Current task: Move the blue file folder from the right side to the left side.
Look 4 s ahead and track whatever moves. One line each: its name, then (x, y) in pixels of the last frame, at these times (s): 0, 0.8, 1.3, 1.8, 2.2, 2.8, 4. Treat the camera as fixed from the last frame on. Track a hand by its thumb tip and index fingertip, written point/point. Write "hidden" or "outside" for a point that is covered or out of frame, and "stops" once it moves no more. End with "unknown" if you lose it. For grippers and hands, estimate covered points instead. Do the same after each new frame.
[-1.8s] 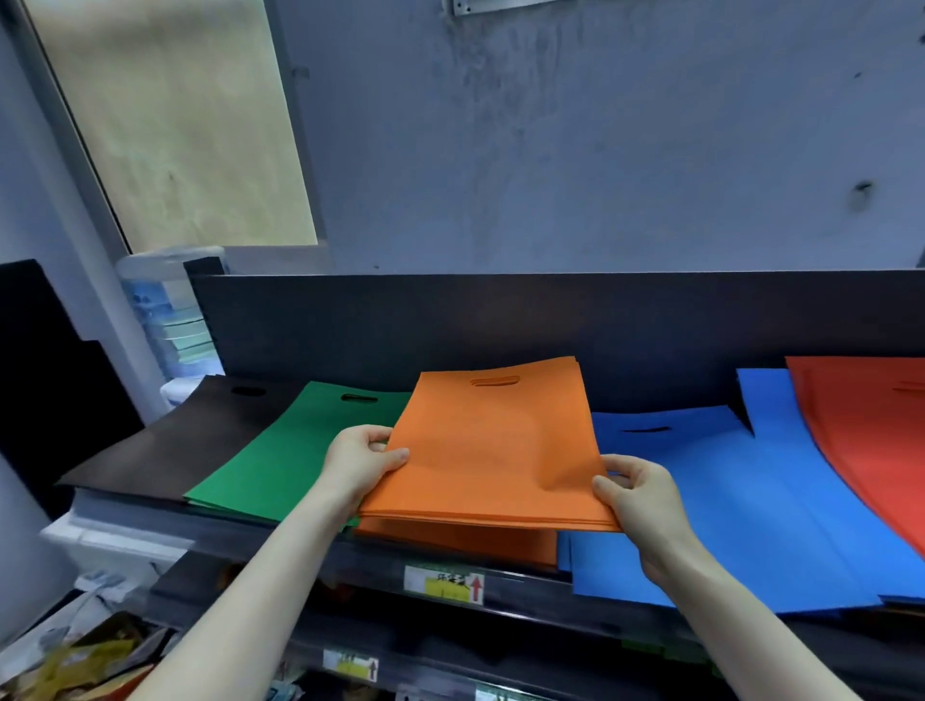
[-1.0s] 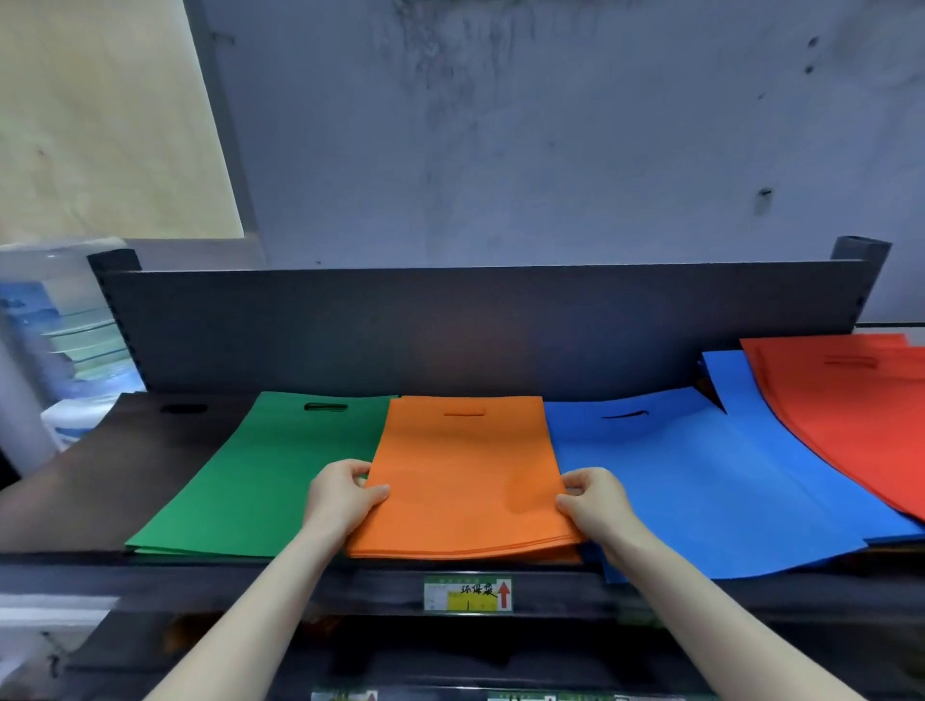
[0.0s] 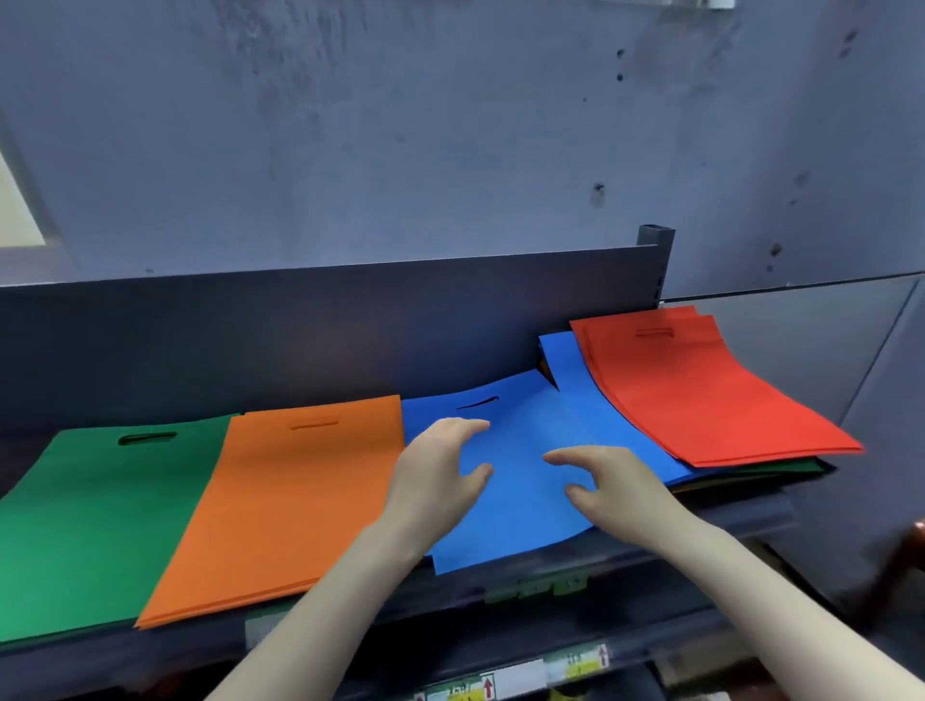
single blue file folder: (513, 470) (517, 443) (517, 457) (578, 459) stops
blue file folder bunch: (600, 412) (600, 412) (600, 412) (600, 412) (603, 397) (605, 396) (555, 414)
left hand: (488, 456)/(484, 409) (451, 528)/(495, 503) (486, 521)/(511, 487) (571, 482)/(559, 459) (620, 458)/(627, 444) (633, 437)/(624, 433) (514, 447)/(521, 418)
right hand: (570, 479)/(540, 445) (593, 513)/(564, 500) (602, 518)/(571, 504) (671, 484)/(625, 437) (655, 456)/(640, 439) (665, 429)/(656, 447) (656, 440)/(636, 437)

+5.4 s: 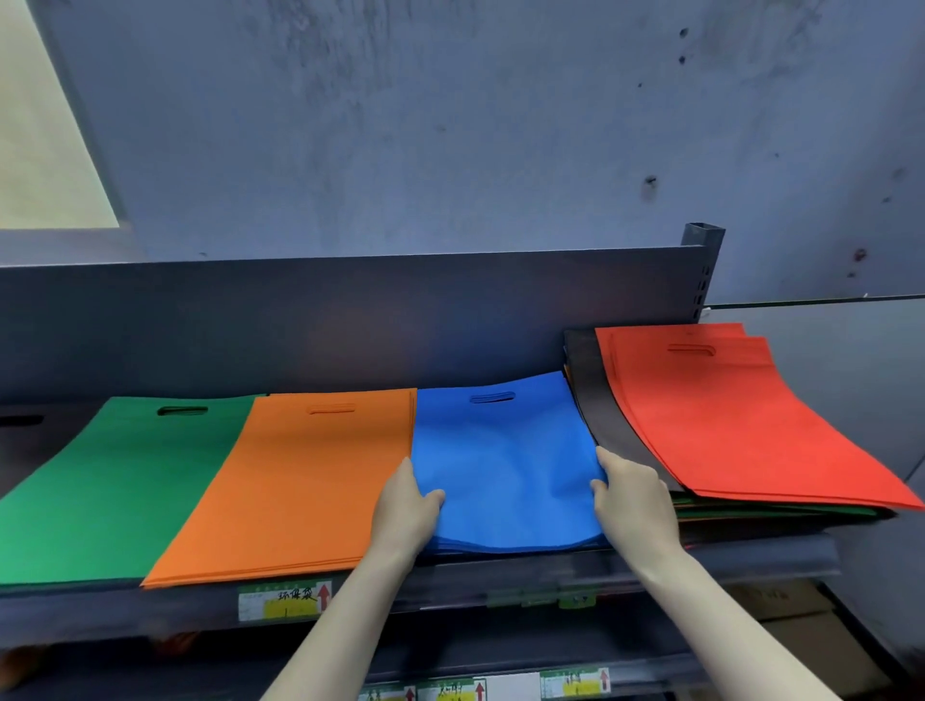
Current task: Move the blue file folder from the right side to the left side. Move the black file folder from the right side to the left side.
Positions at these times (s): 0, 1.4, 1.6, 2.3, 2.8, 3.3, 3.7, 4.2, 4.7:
black file folder: (607, 412) (607, 412) (607, 412) (627, 415) (626, 411) (624, 405) (625, 403) (626, 411) (560, 418)
left hand: (436, 491)/(435, 475) (519, 520)/(528, 488) (524, 520)/(525, 481) (651, 500)/(647, 468) (647, 482)/(641, 464) (640, 456)/(628, 440) (627, 423)/(626, 442) (608, 458)/(625, 432) (487, 454)/(510, 418)
right hand: (607, 480)/(605, 481) (553, 511)/(545, 486) (591, 510)/(575, 485) (681, 501)/(665, 494) (675, 482)/(654, 468) (674, 468)/(657, 462) (677, 464)/(664, 468) (674, 474)/(653, 452) (657, 472)/(640, 464)

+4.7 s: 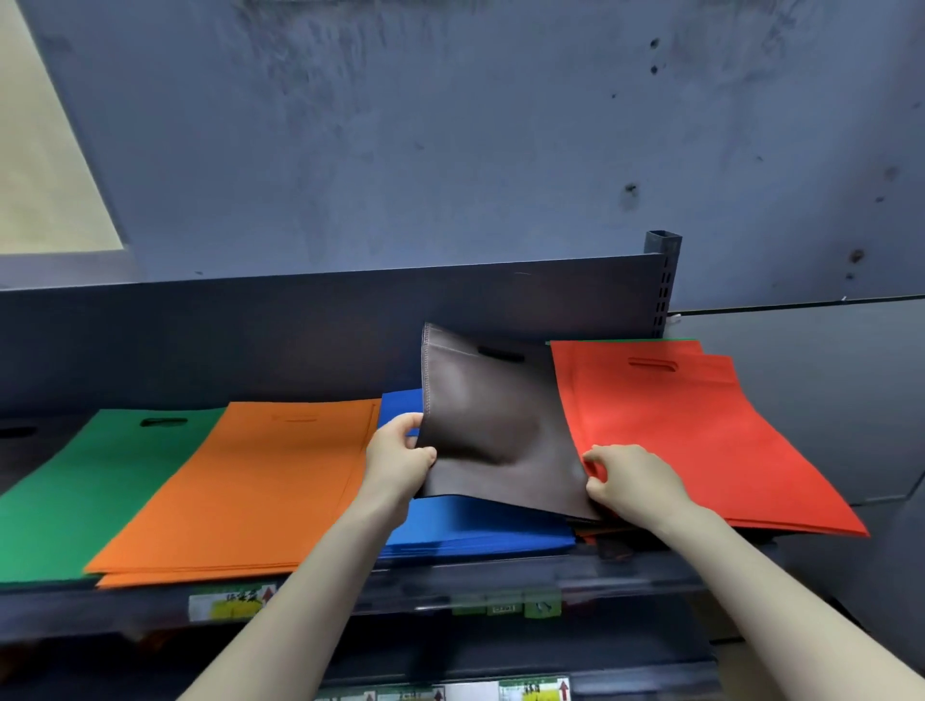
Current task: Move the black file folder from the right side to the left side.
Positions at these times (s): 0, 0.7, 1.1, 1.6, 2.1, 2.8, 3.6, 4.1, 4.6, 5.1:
black file folder: (499, 426) (359, 432) (281, 450) (191, 472) (35, 520) outside outside outside outside outside
left hand: (423, 462)/(445, 427) (246, 477)/(262, 436) (149, 500)/(159, 475) (33, 537)/(28, 515) outside outside outside outside outside outside
right hand: (596, 479)/(584, 471) (463, 477)/(450, 469) (373, 487)/(357, 469) (294, 473)/(277, 459) (156, 509)/(126, 498) outside outside outside outside outside

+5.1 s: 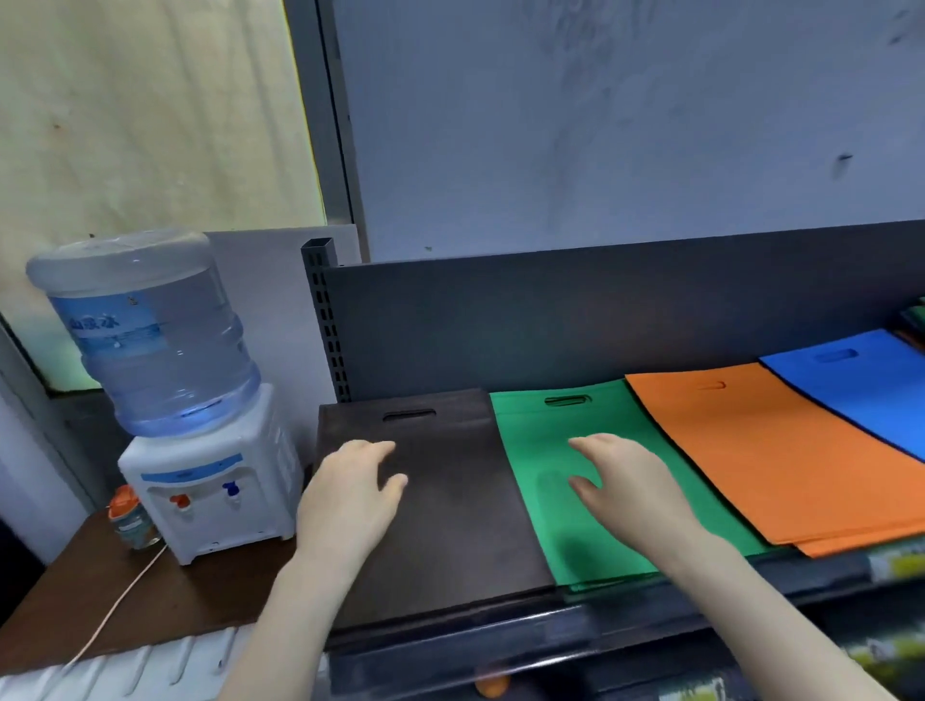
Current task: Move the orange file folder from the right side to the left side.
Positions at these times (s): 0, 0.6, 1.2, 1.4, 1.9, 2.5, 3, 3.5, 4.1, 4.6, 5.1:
left hand: (400, 460)/(392, 424) (668, 435)/(656, 399) outside outside outside outside outside outside outside outside outside
right hand: (570, 469)/(567, 426) (787, 461)/(776, 410) outside outside outside outside outside outside outside outside outside

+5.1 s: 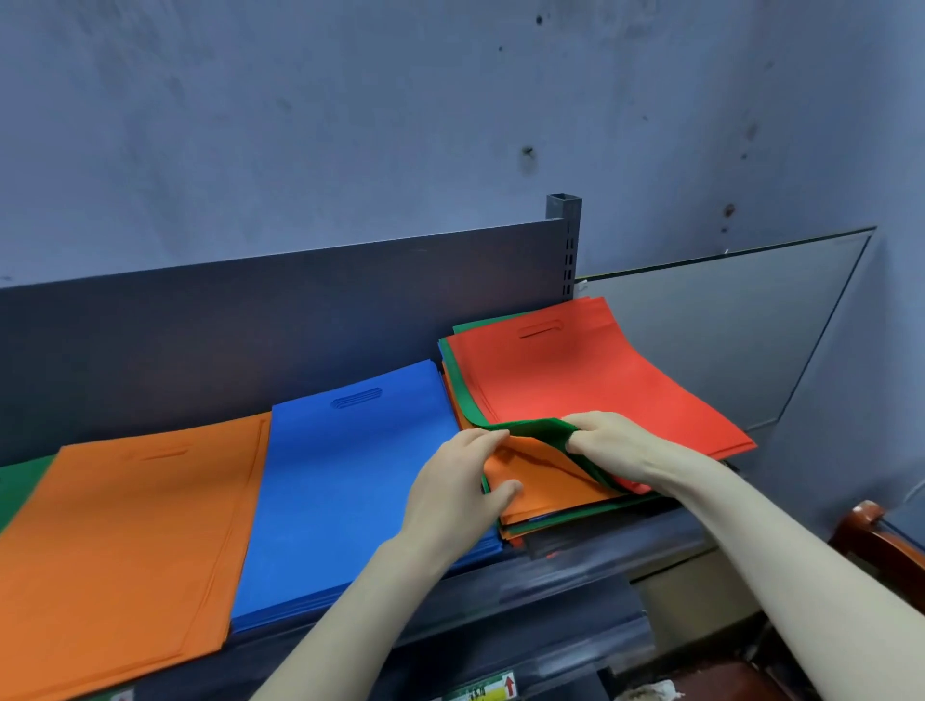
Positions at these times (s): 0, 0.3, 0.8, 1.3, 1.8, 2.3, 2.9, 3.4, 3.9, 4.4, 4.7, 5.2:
orange file folder bunch: (538, 477) (538, 477) (543, 484) (530, 464) (535, 468) (506, 443) (484, 451) (438, 421) (362, 425) (288, 454) (182, 493) (71, 547)
left hand: (519, 474)/(510, 420) (516, 494)/(516, 474) (530, 518)/(526, 483) (510, 462)/(497, 465) (519, 471)/(516, 470) (463, 403)/(469, 423) (462, 451)/(457, 461) (354, 430)/(362, 451) (238, 473)/(261, 479) (137, 510)/(145, 509) outside/(1, 549) outside
right hand: (568, 448)/(549, 452) (560, 434)/(557, 453) (565, 439)/(556, 449) (558, 453)/(547, 448) (567, 436)/(583, 460) (570, 440)/(560, 448) (567, 457)/(515, 430) (568, 455)/(507, 429) (482, 464)/(502, 474) (402, 470)/(381, 454) (297, 497)/(279, 479) (180, 542)/(197, 509)

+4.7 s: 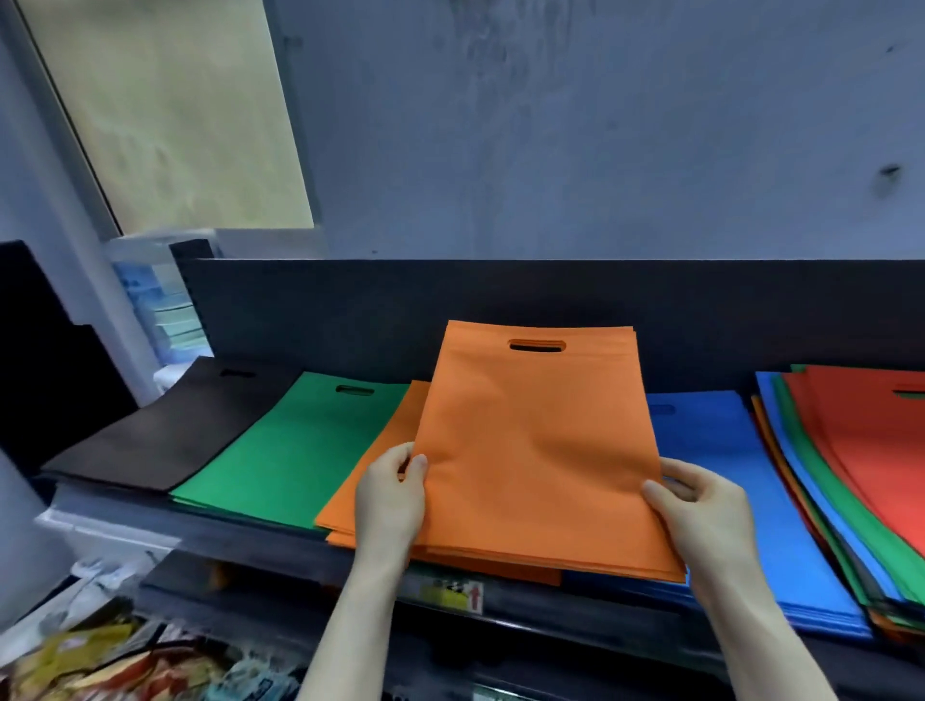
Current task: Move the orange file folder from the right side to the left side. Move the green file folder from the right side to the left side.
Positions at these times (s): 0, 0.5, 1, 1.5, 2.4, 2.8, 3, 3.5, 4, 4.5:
orange file folder bunch: (538, 445) (447, 457) (458, 473) stops
left hand: (419, 448)/(430, 442) (331, 441)/(336, 433) (346, 464)/(356, 454) (354, 469)/(365, 470) (680, 545)/(682, 498) (851, 572)/(845, 528) (878, 565)/(867, 534) (893, 575)/(879, 548) (900, 553)/(890, 535) outside/(911, 564)
right hand: (644, 486)/(640, 464) (528, 484)/(538, 462) (537, 497)/(549, 481) (559, 498)/(566, 489) (754, 564)/(776, 506) outside outside outside/(914, 535) outside outside

